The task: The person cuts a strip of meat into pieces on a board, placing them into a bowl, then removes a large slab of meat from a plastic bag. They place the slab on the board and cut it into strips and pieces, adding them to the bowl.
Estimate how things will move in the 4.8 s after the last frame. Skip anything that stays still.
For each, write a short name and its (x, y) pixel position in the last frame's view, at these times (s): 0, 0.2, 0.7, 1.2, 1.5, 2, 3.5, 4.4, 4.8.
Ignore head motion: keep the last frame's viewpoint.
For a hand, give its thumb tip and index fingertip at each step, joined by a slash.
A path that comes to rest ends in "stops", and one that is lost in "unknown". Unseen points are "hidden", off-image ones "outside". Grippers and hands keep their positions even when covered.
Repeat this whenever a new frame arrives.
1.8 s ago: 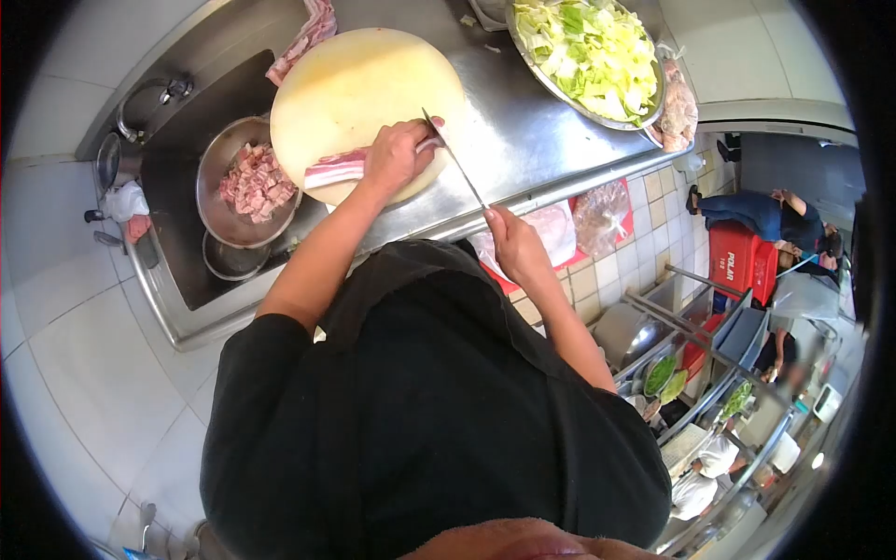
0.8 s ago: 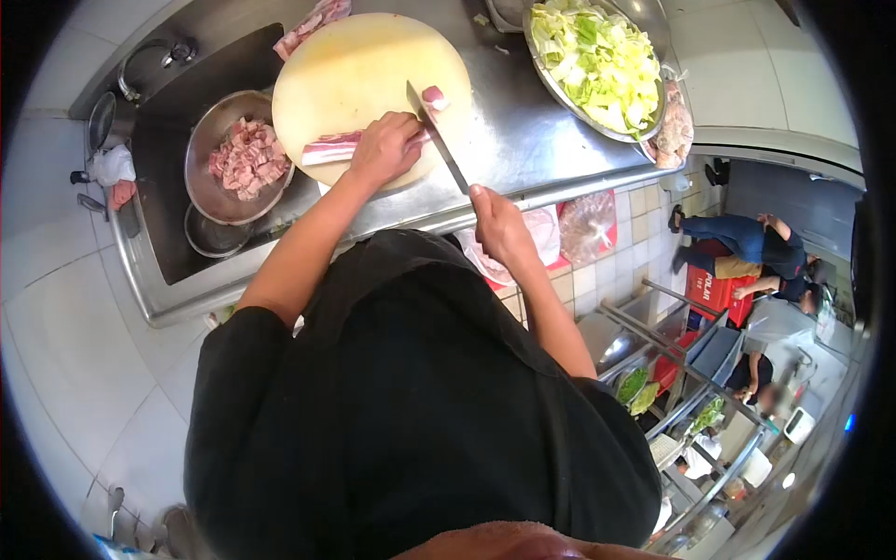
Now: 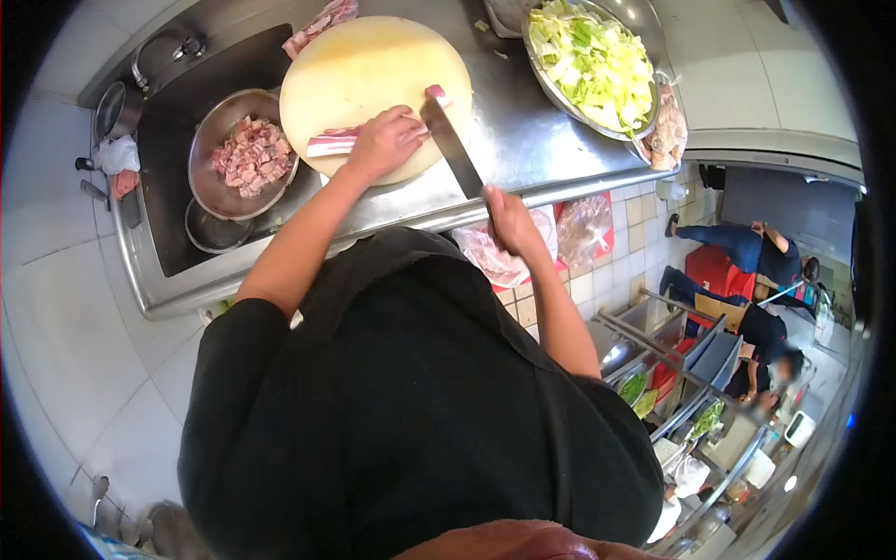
cleaver with wooden handle: (456, 155) (447, 118) (432, 157) (441, 149) (411, 148) (372, 77) (392, 167) (363, 130) (361, 143)
thin pork belly strip: (361, 139) (368, 139) (361, 139) (360, 140) (357, 143) (349, 141) (342, 162) (348, 158) (352, 159)
left hand: (417, 141)/(415, 129) (401, 146)/(401, 130) (406, 147)/(405, 133) (393, 148)/(395, 127) (386, 154)/(392, 131) (381, 149)/(385, 130) (370, 165)/(376, 147) (352, 170)/(358, 149) (356, 170)/(361, 151)
right hand: (488, 186)/(486, 209) (475, 154)/(469, 179) (458, 194)/(457, 202) (472, 180)/(468, 207) (440, 184)/(439, 194) (402, 103)/(402, 131) (415, 210)/(416, 220) (394, 162)/(397, 201) (381, 179)/(387, 188)

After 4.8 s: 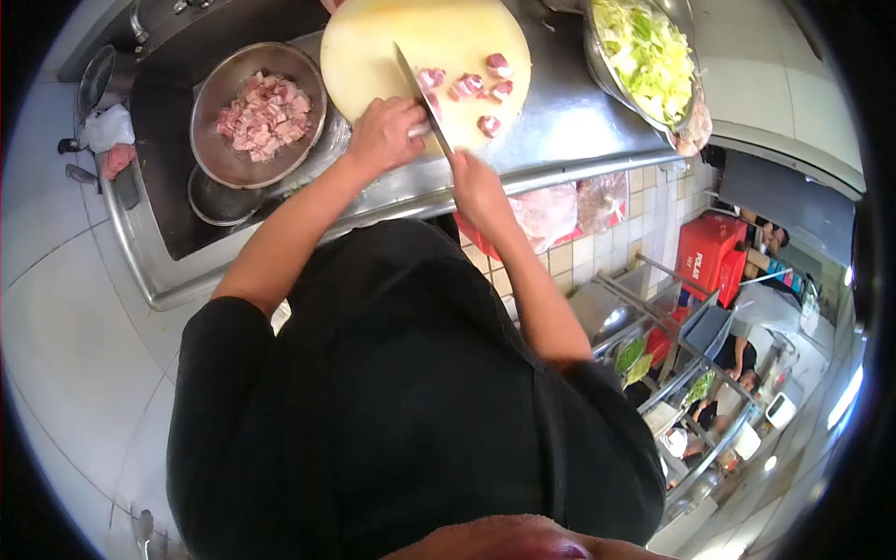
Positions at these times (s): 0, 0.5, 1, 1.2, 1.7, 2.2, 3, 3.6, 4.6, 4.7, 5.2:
cleaver with wooden handle: (427, 109) (446, 51) (411, 47) (410, 30) (439, 109) (433, 118) (422, 95) (367, 58) (354, 53) (359, 54) (379, 118)
thin pork belly strip: (412, 125) (417, 114) (415, 129) (404, 129) (407, 110) (406, 112) (386, 105) (383, 112) (372, 115) (368, 117) (361, 124)
left hand: (416, 138)/(423, 117) (411, 130)/(426, 108) (411, 142)/(423, 123) (398, 142)/(411, 122) (405, 121)/(406, 100) (408, 122)/(412, 104) (383, 121)/(388, 103) (382, 122)/(388, 103) (371, 129)/(376, 111) (369, 129)/(371, 109) (360, 133)/(362, 118)
right hand: (454, 151)/(451, 159) (478, 83)/(470, 120) (435, 79)/(432, 93) (441, 56)/(429, 88) (473, 156)/(460, 182) (458, 157)/(455, 168) (458, 142)/(449, 170) (401, 91)/(403, 104) (391, 74)/(394, 109) (397, 74)/(398, 111) (422, 159)/(425, 187)

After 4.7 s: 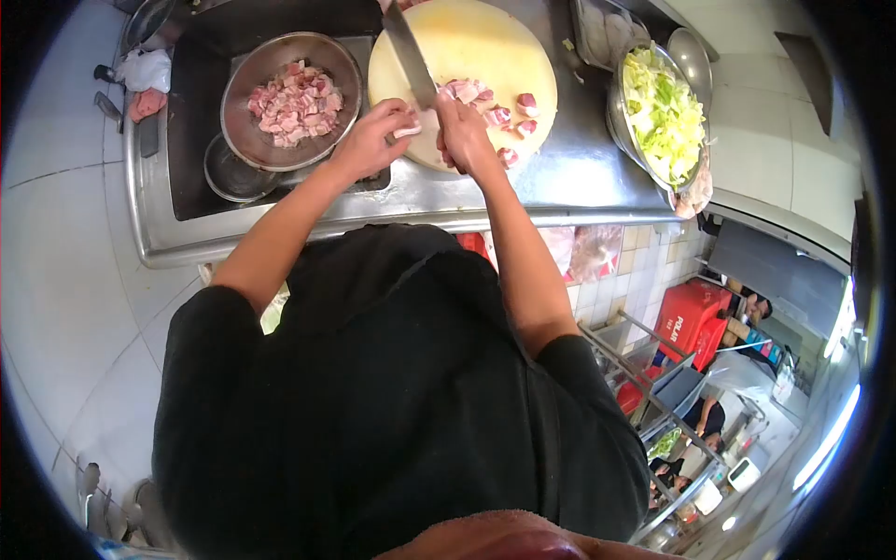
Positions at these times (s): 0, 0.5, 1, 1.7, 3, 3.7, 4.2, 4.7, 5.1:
cleaver with wooden handle: (414, 66) (419, 129) (388, 72) (436, 123) (478, 167) (443, 100) (524, 148) (390, 104) (522, 111)
pork belly slab: (447, 0) (447, 0) (447, 0) (447, 0) (447, 0) (447, 0) (447, 0) (447, 0) outside
handful of pork cubes: (463, 91) (463, 91) (463, 91) (463, 91) (485, 104) (312, 84) hidden hidden hidden
few pork chunks: (517, 125) (517, 125) (517, 125) (517, 125) (517, 125) (517, 125) (520, 97) (316, 62) hidden
left hand: (404, 137)/(411, 120) (396, 139)/(401, 126) (404, 139)/(404, 129) (411, 115)/(409, 106) (497, 133)/(491, 89) (333, 59)/(318, 50) (526, 123)/(519, 85) (335, 60)/(316, 49) outside
right hand: (444, 92)/(436, 127) (452, 174)/(446, 202) (416, 112)/(416, 122) (469, 159)/(461, 185) (502, 186)/(486, 229) (477, 151)/(470, 178) (524, 187)/(518, 196) (413, 158)/(423, 172) (516, 162)/(513, 172)

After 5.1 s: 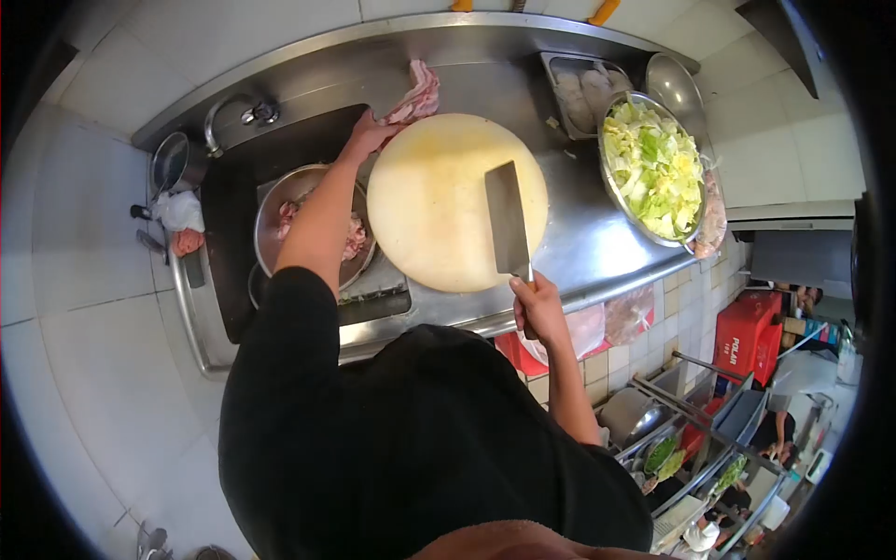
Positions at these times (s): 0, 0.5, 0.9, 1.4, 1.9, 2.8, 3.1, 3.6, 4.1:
cleaver with wooden handle: (508, 227) (524, 238) (529, 239) (552, 246) (519, 225) (514, 222) (511, 191) (485, 177) (468, 143)
pork belly slab: (412, 99) (390, 85) (467, 97) (473, 205) (481, 203) (484, 205) (485, 206) (482, 202) (485, 210)
left hand: (398, 122)/(380, 114) (372, 77)/(374, 59) (420, 48)/outside (461, 133)/(449, 109) (492, 239)/(470, 221) (462, 177)/(442, 142) (464, 178)/(453, 153) (466, 182)/(464, 158) (468, 183)/(466, 161)
right hand: (510, 279)/(511, 286) (519, 283)/(521, 289) (527, 283)/(529, 289) (544, 291)/(545, 294) (521, 278)/(524, 279) (523, 273)/(520, 268) (535, 236)/(520, 243) (507, 220)/(502, 224) (488, 172)/(488, 189)

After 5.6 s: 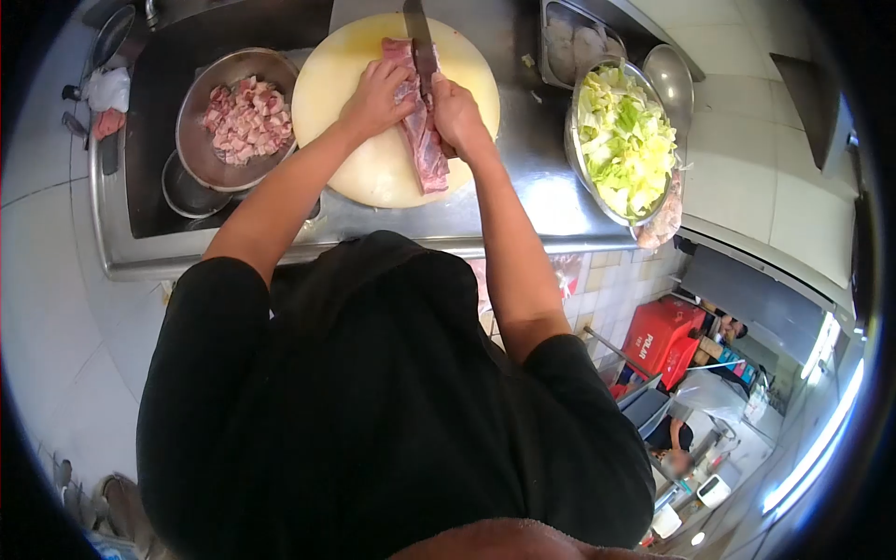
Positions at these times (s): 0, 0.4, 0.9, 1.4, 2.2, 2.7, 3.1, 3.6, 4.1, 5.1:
cleaver with wooden handle: (421, 49) (434, 102) (424, 90) (436, 127) (436, 140) (431, 131) (428, 120) (426, 86) outside (442, 135)
pork belly slab: (419, 116) (419, 121) (412, 113) (416, 114) (416, 112) (414, 108) (416, 103) (417, 94) (424, 105) (419, 106)
left hand: (410, 99)/(409, 78) (415, 145)/(421, 120) (416, 136)/(419, 113) (418, 135)/(420, 114) (428, 174)/(431, 142) (403, 64)/(397, 34) (405, 65)/(398, 43) (409, 62)/(404, 46) (399, 73)/(393, 56) (420, 118)/(390, 107)
right hand: (438, 80)/(427, 109) (449, 138)/(439, 166) (438, 142)/(434, 163) (448, 177)/(441, 186) (447, 198)/(442, 203) (441, 184)/(440, 177) (434, 171)/(435, 165) (433, 131)/(431, 131) (447, 24)/(440, 48) (465, 186)/(455, 193)

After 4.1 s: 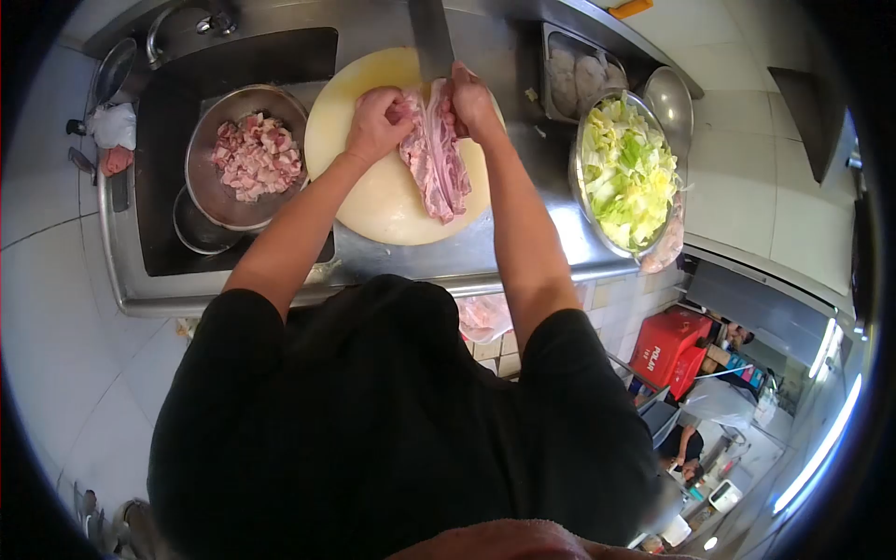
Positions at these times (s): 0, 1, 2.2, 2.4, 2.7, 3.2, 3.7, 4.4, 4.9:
cleaver with wooden handle: (433, 39) (452, 184) (444, 130) (451, 191) (450, 206) (421, 120) (422, 113) (522, 177) (507, 209)
pork belly slab: (433, 151) (428, 152) (420, 156) (417, 161) (415, 161) (410, 145) (410, 154) (378, 98) (373, 81)
long streaky pork strip: hidden (451, 140) (451, 140) (451, 140) (451, 140) (451, 140) (451, 140) (451, 140) (453, 165)
left hand: (407, 120)/(401, 103) (429, 167)/(399, 153) (416, 183)/(412, 179) (421, 180)/(415, 177) (422, 180)/(415, 178) (417, 178)/(414, 178) (417, 184)/(415, 181) (351, 108)/(365, 88) (431, 116)/(466, 107)
right hand: (453, 68)/(446, 92) (475, 235)/(465, 238) (467, 172)/(457, 186) (472, 239)/(462, 245) (474, 257)/(466, 258) (434, 168)/(433, 173) (435, 163)/(433, 167) (525, 222)/(503, 242) (506, 248)/(486, 257)

